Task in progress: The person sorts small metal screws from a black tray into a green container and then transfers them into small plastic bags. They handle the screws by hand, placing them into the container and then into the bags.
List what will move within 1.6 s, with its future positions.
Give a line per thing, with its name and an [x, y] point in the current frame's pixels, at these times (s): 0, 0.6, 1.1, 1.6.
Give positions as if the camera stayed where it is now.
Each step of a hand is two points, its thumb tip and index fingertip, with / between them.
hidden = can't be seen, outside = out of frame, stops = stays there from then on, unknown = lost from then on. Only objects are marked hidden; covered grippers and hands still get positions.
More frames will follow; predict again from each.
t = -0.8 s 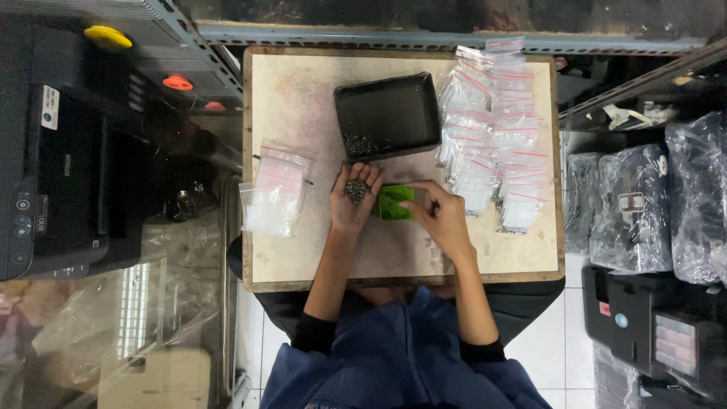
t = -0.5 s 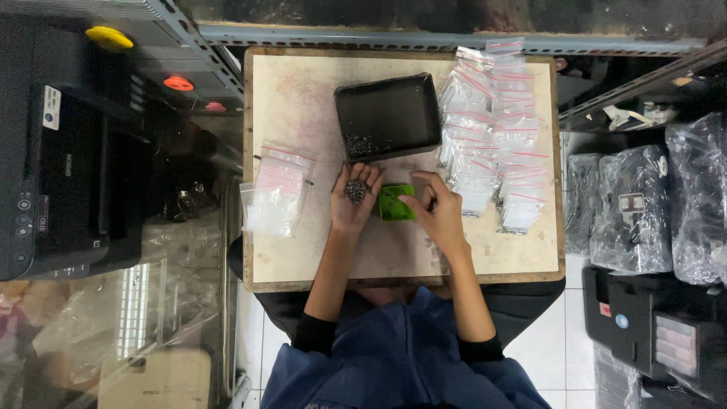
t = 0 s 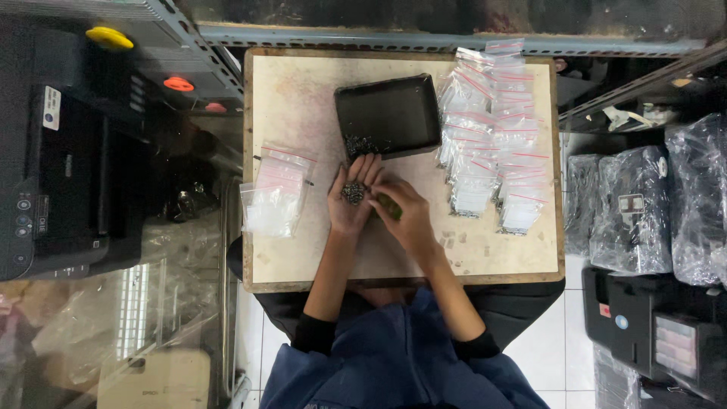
right hand: [371, 196]/[371, 183] [359, 201]/[362, 193] [371, 194]/[372, 189] [411, 200]/[413, 191]

